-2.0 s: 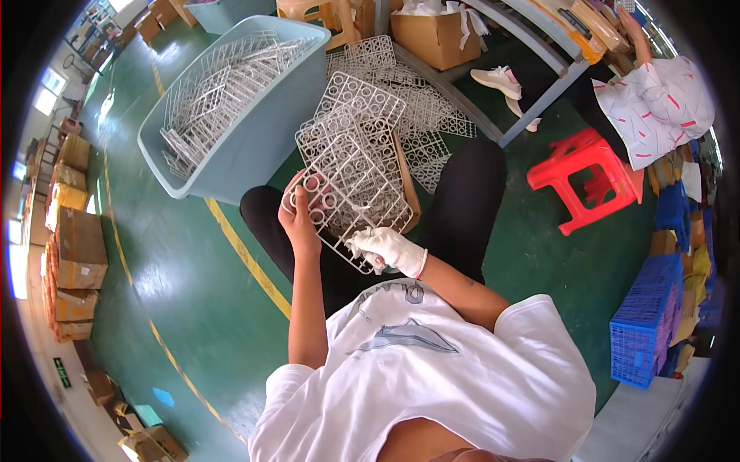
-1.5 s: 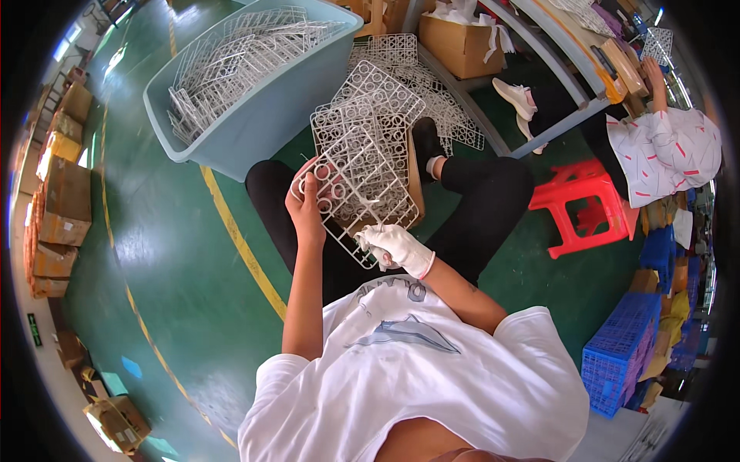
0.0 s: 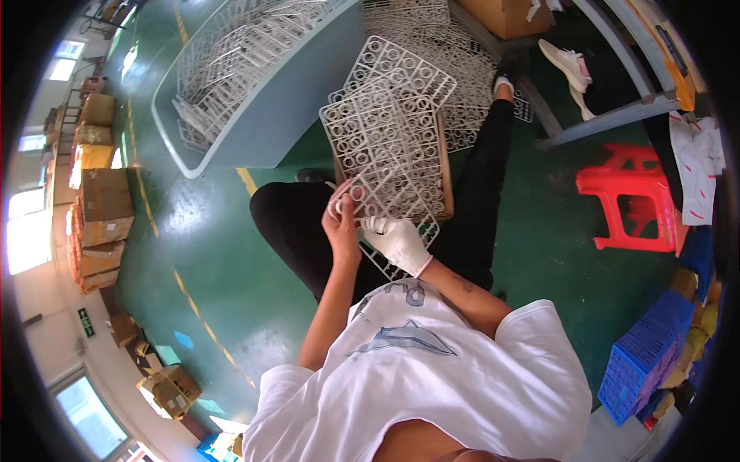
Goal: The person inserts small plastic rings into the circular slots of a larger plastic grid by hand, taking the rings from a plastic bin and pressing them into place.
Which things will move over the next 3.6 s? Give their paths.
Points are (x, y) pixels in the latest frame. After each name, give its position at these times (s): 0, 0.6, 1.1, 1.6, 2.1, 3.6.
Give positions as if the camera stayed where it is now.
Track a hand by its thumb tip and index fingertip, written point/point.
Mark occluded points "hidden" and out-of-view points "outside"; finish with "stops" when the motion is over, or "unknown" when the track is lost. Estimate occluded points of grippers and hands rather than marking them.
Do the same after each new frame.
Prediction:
white plastic ring grid: (388, 219) (387, 222) (381, 203) (392, 195) (390, 199) (392, 204)
left hand: (348, 194)/(349, 184) (346, 206)/(346, 193) (331, 184)/(338, 173) (353, 169)/(354, 160) (346, 182)/(353, 171) (352, 181)/(358, 169)
right hand: (365, 230)/(367, 223) (366, 236)/(368, 230) (362, 216)/(363, 207) (365, 203)/(369, 203) (362, 204)/(369, 217) (377, 195)/(382, 201)

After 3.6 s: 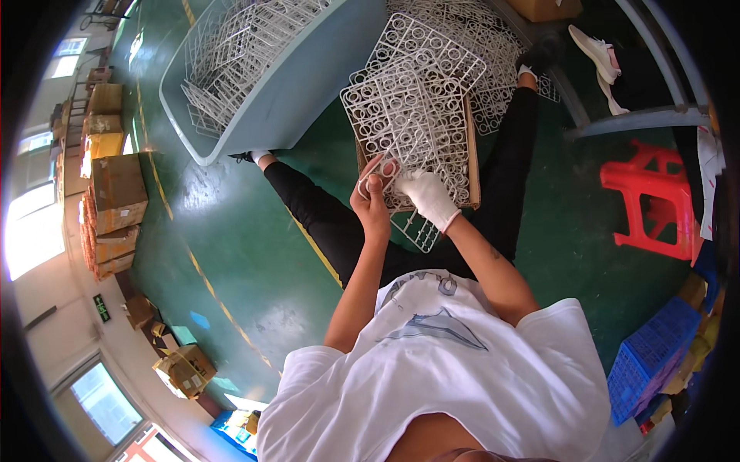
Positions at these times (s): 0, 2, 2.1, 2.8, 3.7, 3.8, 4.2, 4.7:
white plastic ring grid: (414, 196) (400, 183) (406, 181) (387, 158) (202, 101) (188, 105) (220, 71) hidden
left hand: (373, 173)/(377, 158) (338, 159)/(370, 146) (334, 162)/(367, 149) (320, 154)/(324, 135) (181, 132)/(175, 125) (175, 133)/(169, 127) (197, 70)/(206, 71) (442, 155)/(445, 139)
right hand: (398, 185)/(403, 191) (363, 180)/(367, 177) (359, 181)/(363, 179) (373, 167)/(371, 178) (422, 177)/(423, 186) (422, 176)/(423, 185) (415, 155)/(416, 165) (453, 124)/(418, 146)

